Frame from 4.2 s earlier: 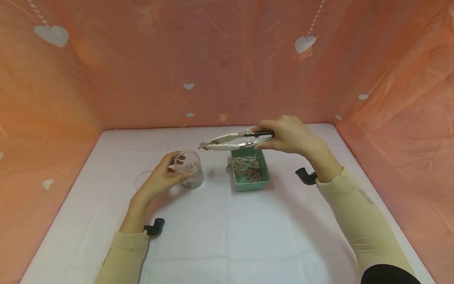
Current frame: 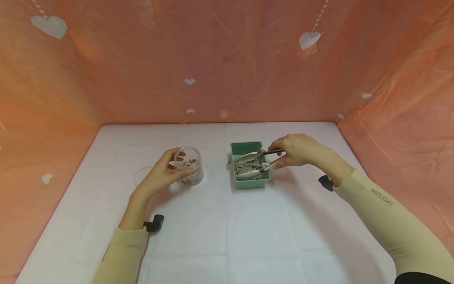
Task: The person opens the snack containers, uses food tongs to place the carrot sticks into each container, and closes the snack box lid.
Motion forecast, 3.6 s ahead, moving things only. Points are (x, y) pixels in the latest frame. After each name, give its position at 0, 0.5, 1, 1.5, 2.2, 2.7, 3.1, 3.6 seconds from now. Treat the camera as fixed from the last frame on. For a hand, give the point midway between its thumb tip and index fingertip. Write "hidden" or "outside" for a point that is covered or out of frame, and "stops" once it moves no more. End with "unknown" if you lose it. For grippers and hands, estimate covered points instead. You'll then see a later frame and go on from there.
metal food tongs with white tips: (264, 160) (262, 160) (262, 160) (264, 159) (269, 154) (271, 151) (268, 144) (247, 135)
bunch of pale carrot sticks: hidden hidden (241, 164) (241, 164) (243, 159) (241, 154) (236, 146) (212, 140)
right hand: (269, 160) (271, 161) (272, 160) (274, 161) (280, 158) (281, 154) (279, 146) (258, 138)

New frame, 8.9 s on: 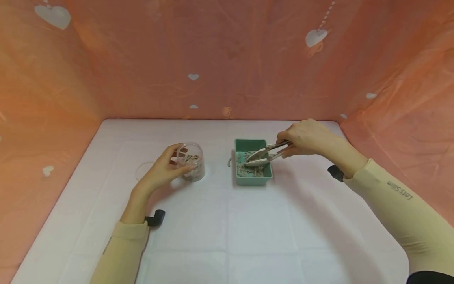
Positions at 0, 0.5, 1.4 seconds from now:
metal food tongs with white tips: (269, 152) (268, 150) (269, 142)
bunch of pale carrot sticks: (248, 163) (243, 160) (238, 150)

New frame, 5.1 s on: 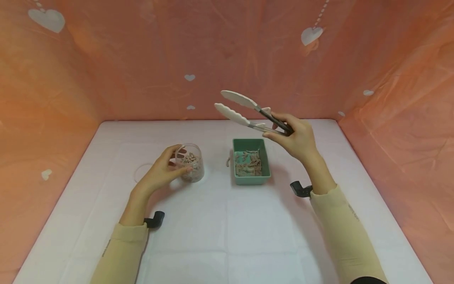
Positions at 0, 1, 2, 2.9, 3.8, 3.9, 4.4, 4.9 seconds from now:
metal food tongs with white tips: (257, 118) (298, 145) (302, 157) stops
left hand: (183, 157) (184, 158) (184, 158) (183, 157) (144, 166) (145, 169) (147, 173) (147, 173)
right hand: (265, 127) (303, 151) (306, 166) (290, 140) (196, 160) (195, 159) (190, 159) (189, 160)

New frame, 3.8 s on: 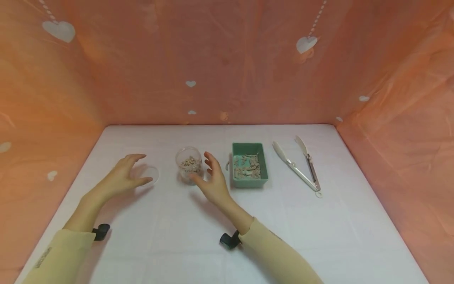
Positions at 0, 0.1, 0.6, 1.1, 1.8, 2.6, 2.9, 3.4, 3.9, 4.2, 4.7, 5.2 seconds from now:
clear round plastic lid: (148, 175) (148, 175) (147, 176) (148, 174) (162, 150) (186, 155) (188, 155) (187, 156) (189, 154) (189, 155) (188, 154) (190, 151)
left hand: (145, 168) (146, 171) (148, 176) (148, 175) (169, 148) (187, 156) (188, 156) (187, 156) (187, 153) (188, 154) (184, 153) (185, 149)

